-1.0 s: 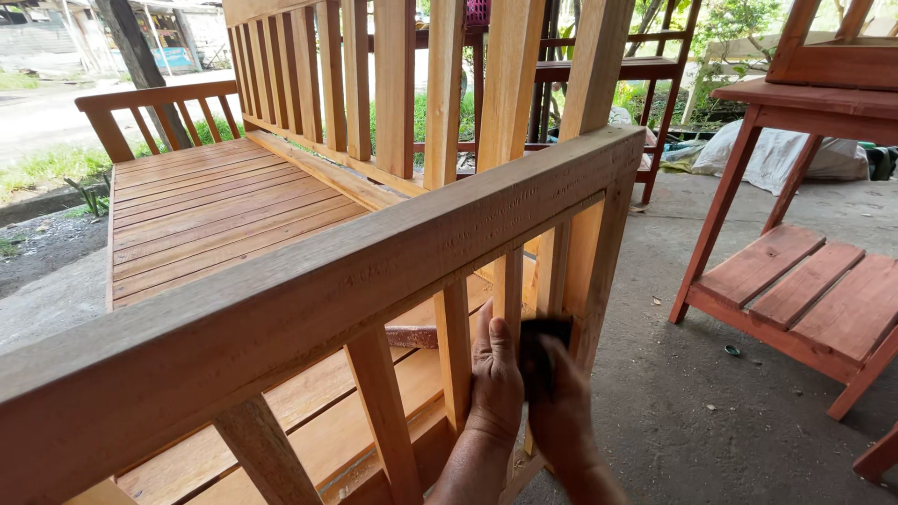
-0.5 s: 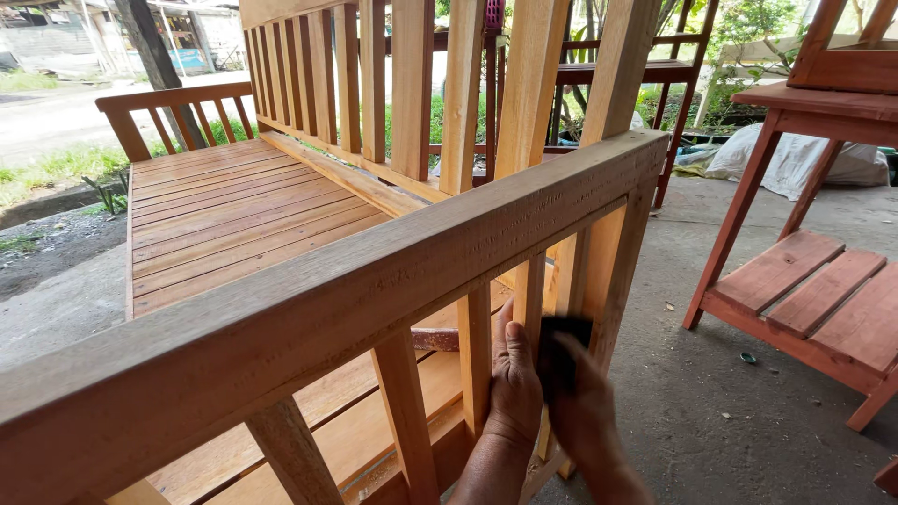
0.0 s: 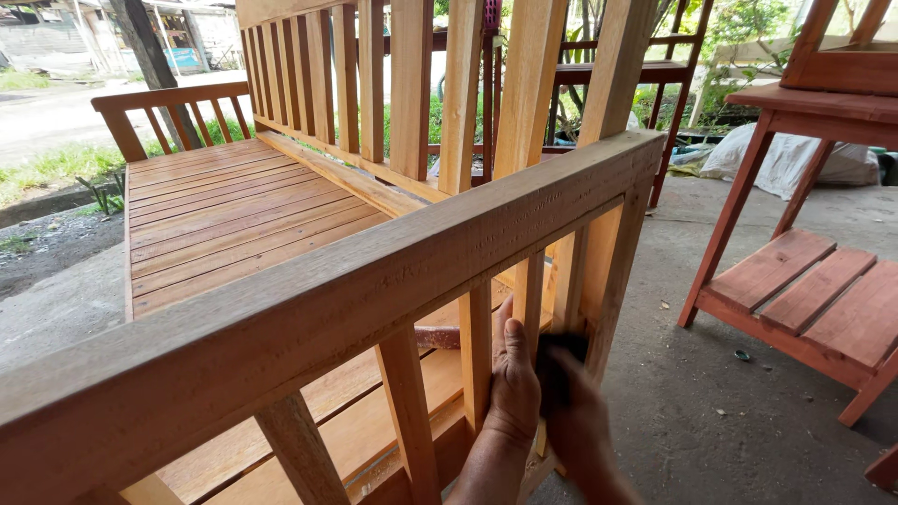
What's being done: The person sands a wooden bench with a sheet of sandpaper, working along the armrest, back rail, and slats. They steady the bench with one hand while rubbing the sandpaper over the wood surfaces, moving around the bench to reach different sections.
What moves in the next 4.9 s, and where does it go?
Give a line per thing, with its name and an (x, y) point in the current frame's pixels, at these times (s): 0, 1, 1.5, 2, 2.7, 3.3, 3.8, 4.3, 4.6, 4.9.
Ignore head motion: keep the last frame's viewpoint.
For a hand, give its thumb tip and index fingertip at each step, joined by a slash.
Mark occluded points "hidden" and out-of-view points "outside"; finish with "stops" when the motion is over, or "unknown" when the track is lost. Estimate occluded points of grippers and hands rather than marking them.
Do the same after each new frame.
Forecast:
dark sandpaper sheet: (560, 363) (558, 392) (564, 360) (565, 358) (556, 386) (562, 307) (567, 308) (565, 317) (566, 279) (626, 396)
left hand: (509, 320)/(518, 292) (512, 318)/(522, 291) (513, 318)/(527, 289) (511, 320)/(524, 290) (506, 320)/(516, 295) (503, 321)/(517, 290) (506, 327)/(521, 298) (513, 324)/(522, 297) (514, 320)/(522, 295) (541, 280)/(540, 270)
right hand: (544, 374)/(546, 343) (546, 392)/(555, 357) (550, 382)/(550, 349) (556, 388)/(553, 366) (539, 388)/(535, 372) (547, 327)/(540, 313) (546, 353)/(552, 309) (545, 347)/(551, 299) (551, 330)/(551, 287) (621, 381)/(627, 359)

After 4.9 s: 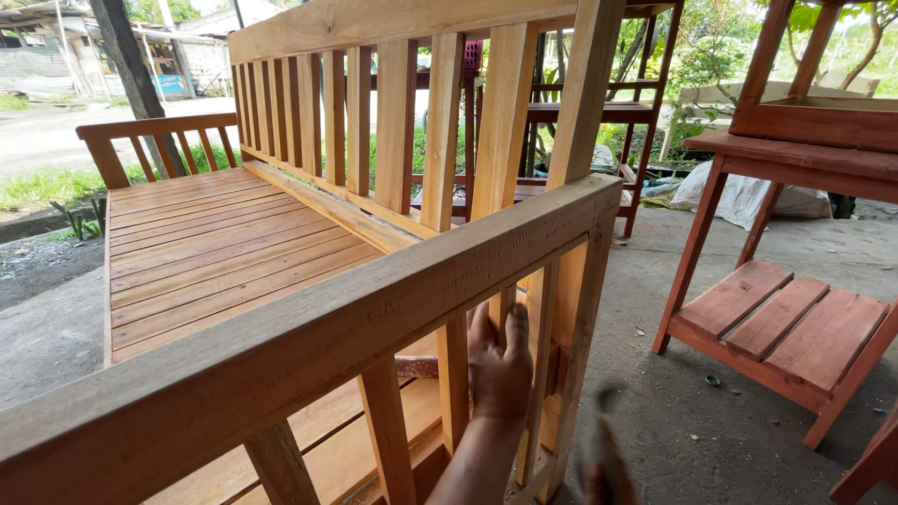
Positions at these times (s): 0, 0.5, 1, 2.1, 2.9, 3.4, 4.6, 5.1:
dark sandpaper sheet: (600, 424) (572, 310) (576, 333) (610, 353) (565, 393) (561, 404) (575, 339) (572, 372)
right hand: (595, 409)/(601, 387) (559, 338)/(554, 327) (569, 315)/(558, 318) (613, 363)/(612, 337) (556, 384)/(551, 371) (542, 393)/(532, 381) (570, 356)/(567, 334) (566, 380)/(556, 361)

